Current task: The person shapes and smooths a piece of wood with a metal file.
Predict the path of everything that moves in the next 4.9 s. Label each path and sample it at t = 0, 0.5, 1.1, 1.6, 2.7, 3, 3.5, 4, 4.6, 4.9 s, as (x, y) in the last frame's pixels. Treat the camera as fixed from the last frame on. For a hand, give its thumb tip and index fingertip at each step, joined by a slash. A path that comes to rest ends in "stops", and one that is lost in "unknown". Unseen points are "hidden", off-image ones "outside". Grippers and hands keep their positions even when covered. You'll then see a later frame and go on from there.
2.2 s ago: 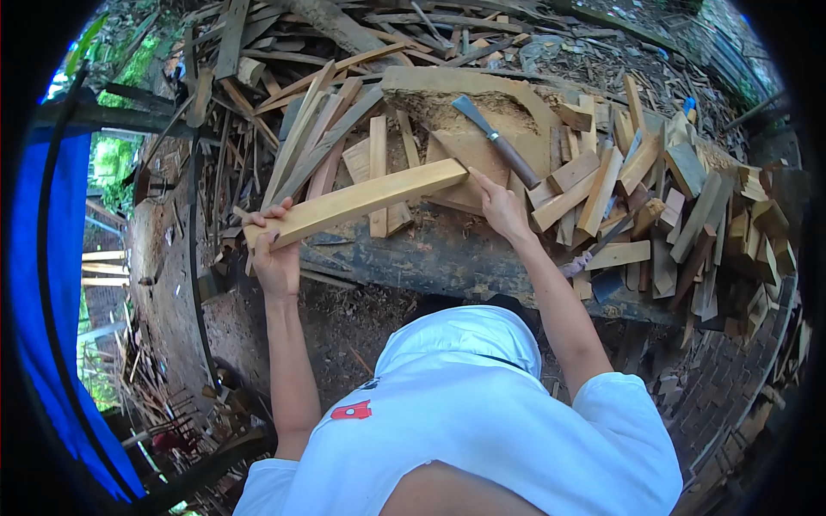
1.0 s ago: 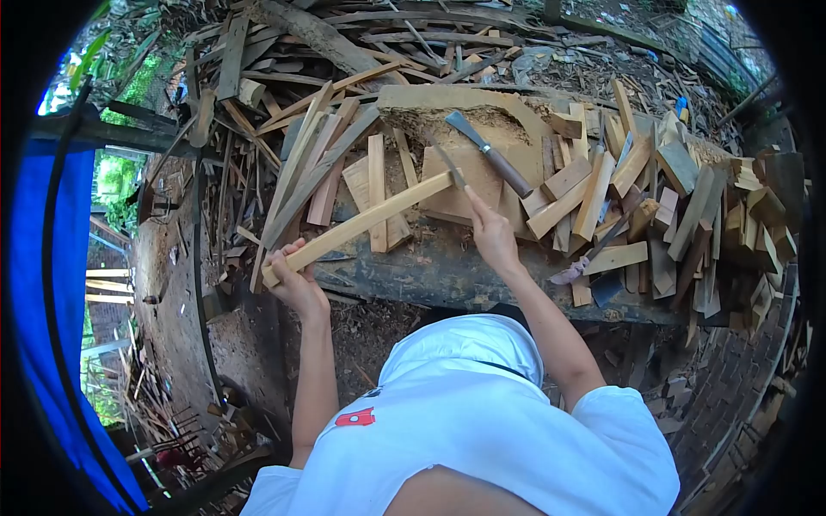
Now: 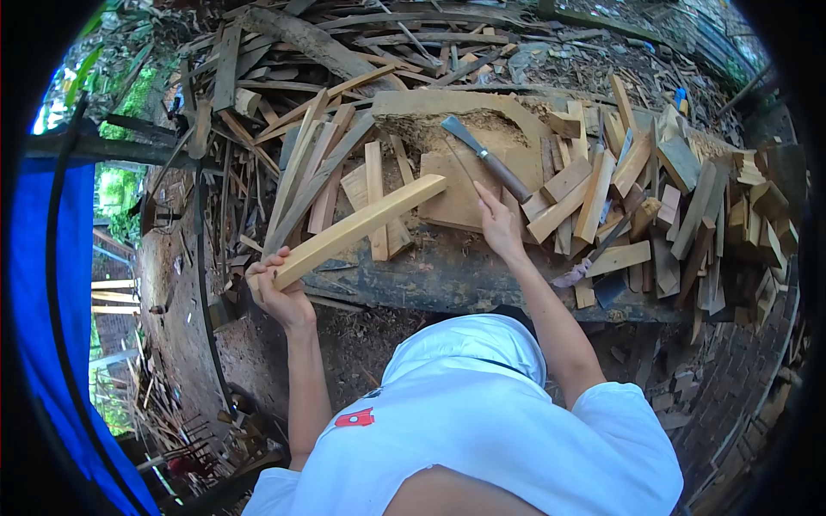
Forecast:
long pale wooden plank: (360, 226) (347, 230) (345, 229) (344, 229) (346, 230) (343, 222) (341, 219) (342, 221) (341, 230) (340, 229)
thin metal file: (469, 175) (446, 178) (446, 180) (447, 179) (457, 189) (445, 182) (444, 183) (441, 177) (429, 182) (443, 181)
left hand: (267, 267)/(262, 265) (265, 262)/(261, 260) (264, 262)/(260, 261) (264, 258)/(258, 258) (272, 274)/(258, 250) (268, 260)/(255, 235) (263, 255)/(252, 238) (265, 254)/(256, 239) (272, 264)/(261, 251) (274, 263)/(261, 250)
right hand: (484, 199)/(480, 180) (461, 200)/(456, 180) (461, 199)/(455, 185) (462, 197)/(455, 179) (471, 205)/(467, 188) (459, 201)/(454, 186) (459, 200)/(453, 184) (453, 191)/(447, 177) (453, 213)/(442, 192) (456, 199)/(448, 183)

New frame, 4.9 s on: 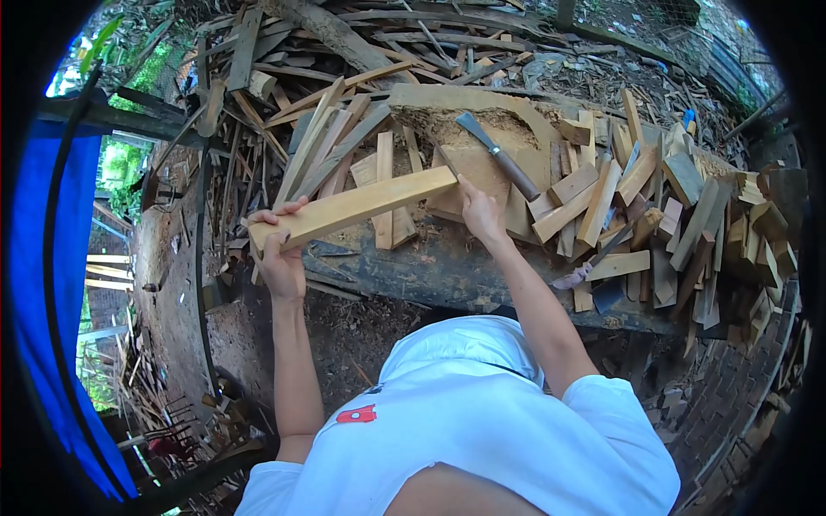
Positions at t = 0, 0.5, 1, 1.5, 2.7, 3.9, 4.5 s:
long pale wooden plank: (354, 205) (356, 212) (360, 215) (367, 216) (377, 225) (374, 228) (391, 225)
thin metal file: (454, 173) (466, 175) (464, 170) (453, 170) (473, 178) (470, 181) (493, 186)
left hand: (284, 232)/(272, 218) (276, 237)/(271, 230) (272, 248)/(276, 242) (276, 252)/(291, 243) (289, 260)/(296, 258) (294, 268)/(292, 265) (297, 256)/(303, 254)
right hand: (466, 192)/(459, 175) (472, 197)/(471, 176) (470, 188)/(467, 173) (461, 190)/(458, 173) (479, 192)/(479, 176) (477, 197)/(475, 183) (503, 202)/(501, 187)

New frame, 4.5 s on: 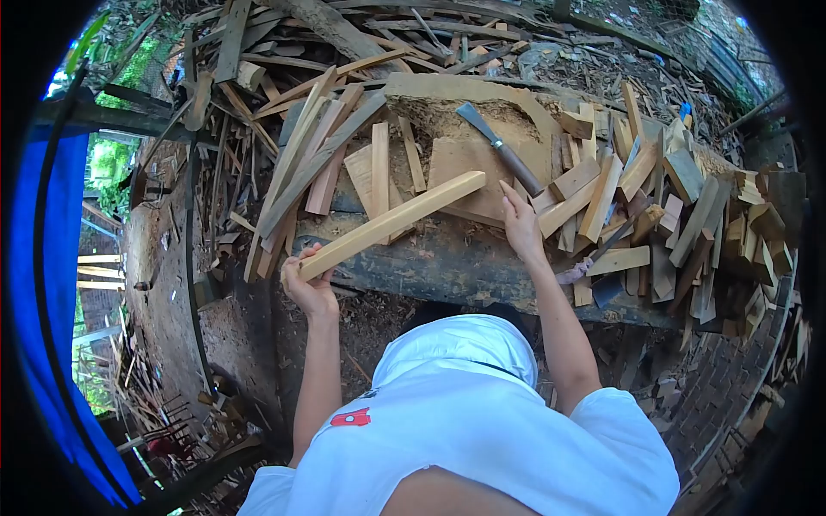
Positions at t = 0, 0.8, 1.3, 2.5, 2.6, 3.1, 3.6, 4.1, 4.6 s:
long pale wooden plank: (391, 222) (383, 219) (373, 222) (373, 218) (372, 217) (368, 218) (373, 220) (373, 226) (370, 228)
thin metal file: (497, 181) (484, 180) (472, 179) (472, 176) (472, 176) (467, 178) (467, 184) (453, 185) (465, 173)
left hand: (293, 258)/(299, 255) (283, 259)/(281, 250) (289, 259)/(281, 243) (285, 252)/(279, 239) (285, 251)/(279, 237) (284, 249)/(277, 237) (288, 254)/(280, 241) (294, 262)/(283, 247) (299, 264)/(285, 246)
right hand: (507, 198)/(504, 182) (496, 200)/(492, 184) (490, 204)/(483, 186) (490, 197)/(483, 184) (492, 195)/(483, 180) (490, 195)/(479, 181) (494, 206)/(482, 188) (482, 217)/(470, 195) (486, 201)/(478, 181)

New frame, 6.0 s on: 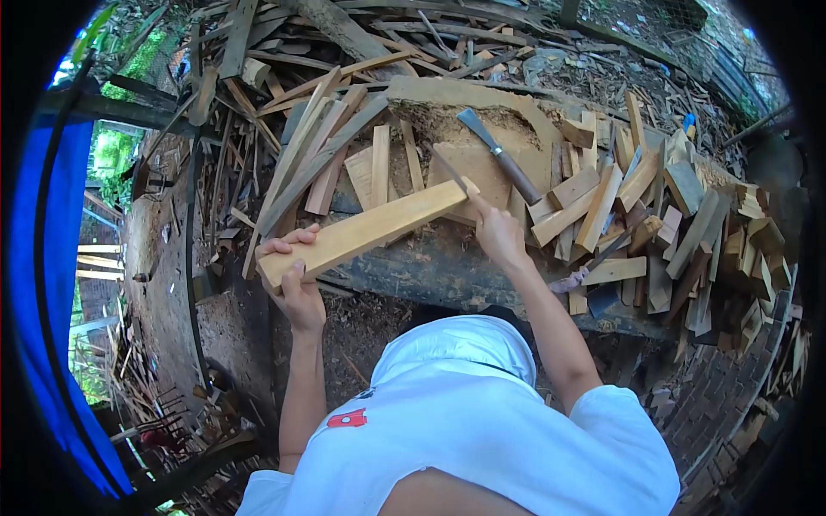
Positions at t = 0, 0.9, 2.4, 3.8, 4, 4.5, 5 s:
thin metal file: (462, 182) (467, 182) (492, 171) (462, 165) (455, 168) (455, 179) (440, 197)
right hand: (480, 211)/(473, 187) (483, 209)/(477, 187) (489, 213)/(490, 188) (475, 215)/(468, 190) (476, 213)/(467, 185) (478, 216)/(469, 186) (480, 221)/(469, 192)

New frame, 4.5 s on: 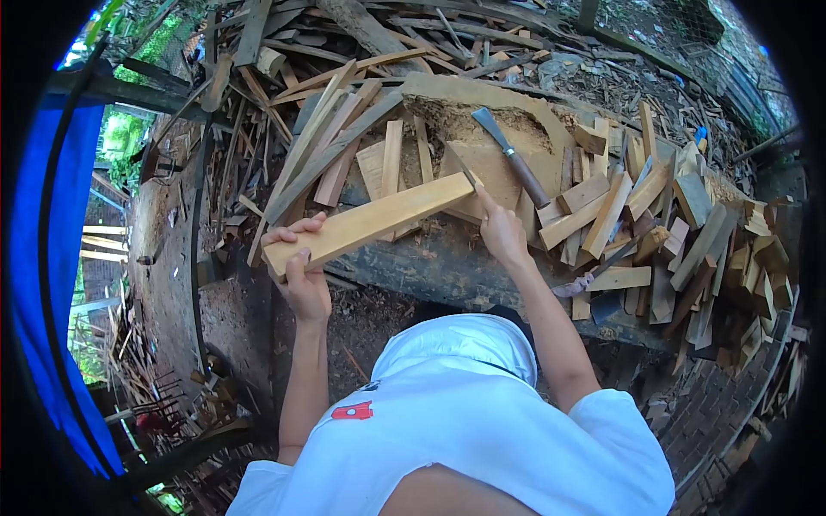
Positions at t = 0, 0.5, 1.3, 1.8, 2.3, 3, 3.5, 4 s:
long pale wooden plank: (369, 222) (371, 225) (367, 229) (368, 226) (367, 229) (373, 226) (378, 218) (430, 241)
thin metal file: (469, 175) (465, 181) (467, 178) (469, 181) (477, 181) (569, 188) (566, 227) (566, 227)
left hand: (305, 251)/(291, 235) (306, 257)/(292, 241) (307, 260)/(293, 244) (305, 255)/(292, 239) (306, 258)/(292, 242) (299, 257)/(299, 241) (305, 252)/(315, 229) (397, 297)/(411, 282)
right hand: (487, 216)/(480, 185) (489, 221)/(479, 191) (490, 217)/(481, 189) (492, 220)/(483, 191) (496, 226)/(486, 195) (562, 223)/(574, 207) (519, 178)/(524, 154) (517, 175)/(514, 143)

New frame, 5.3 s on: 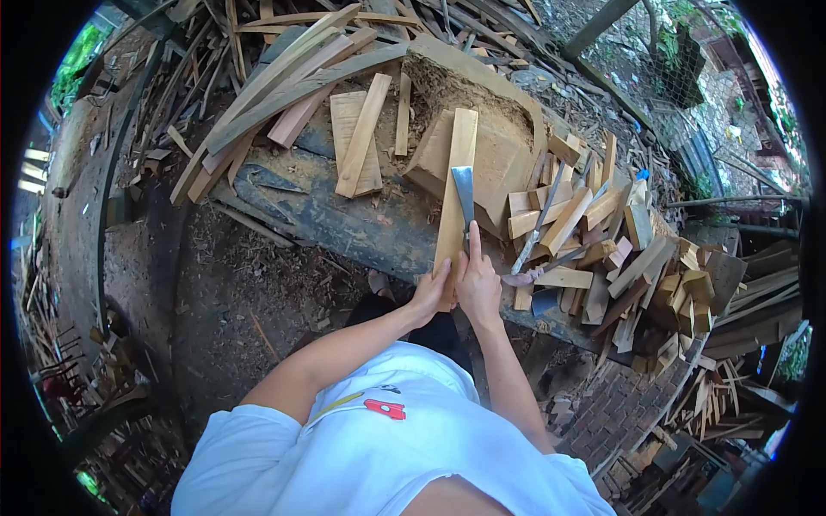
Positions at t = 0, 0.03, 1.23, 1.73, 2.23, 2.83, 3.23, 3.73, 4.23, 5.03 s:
long pale wooden plank: (456, 206) (455, 208) (462, 214) (462, 216) (464, 216) (469, 198) (468, 181) stops
wide chisel with brown handle: (469, 230) (469, 231) (483, 238) (480, 242) (488, 251) (494, 254) (494, 241) (483, 244) (553, 276) (540, 296)
left hand: (446, 261)/(459, 275) (445, 261)/(458, 276) (457, 232)/(479, 251) (457, 233)/(475, 255) (461, 232)/(480, 252) (469, 213)/(482, 232) (480, 219)/(448, 195) (486, 207)/(499, 213) (560, 246)/(591, 241) (533, 233)/(577, 251)
right hand: (462, 254)/(477, 221) (461, 257)/(477, 223) (484, 263)/(500, 230) (482, 270)/(498, 235) (481, 276)/(499, 252) (494, 269)/(487, 258) (490, 264)/(502, 246) (509, 282)/(483, 285) (298, 377)/(318, 408) (332, 352)/(340, 376)

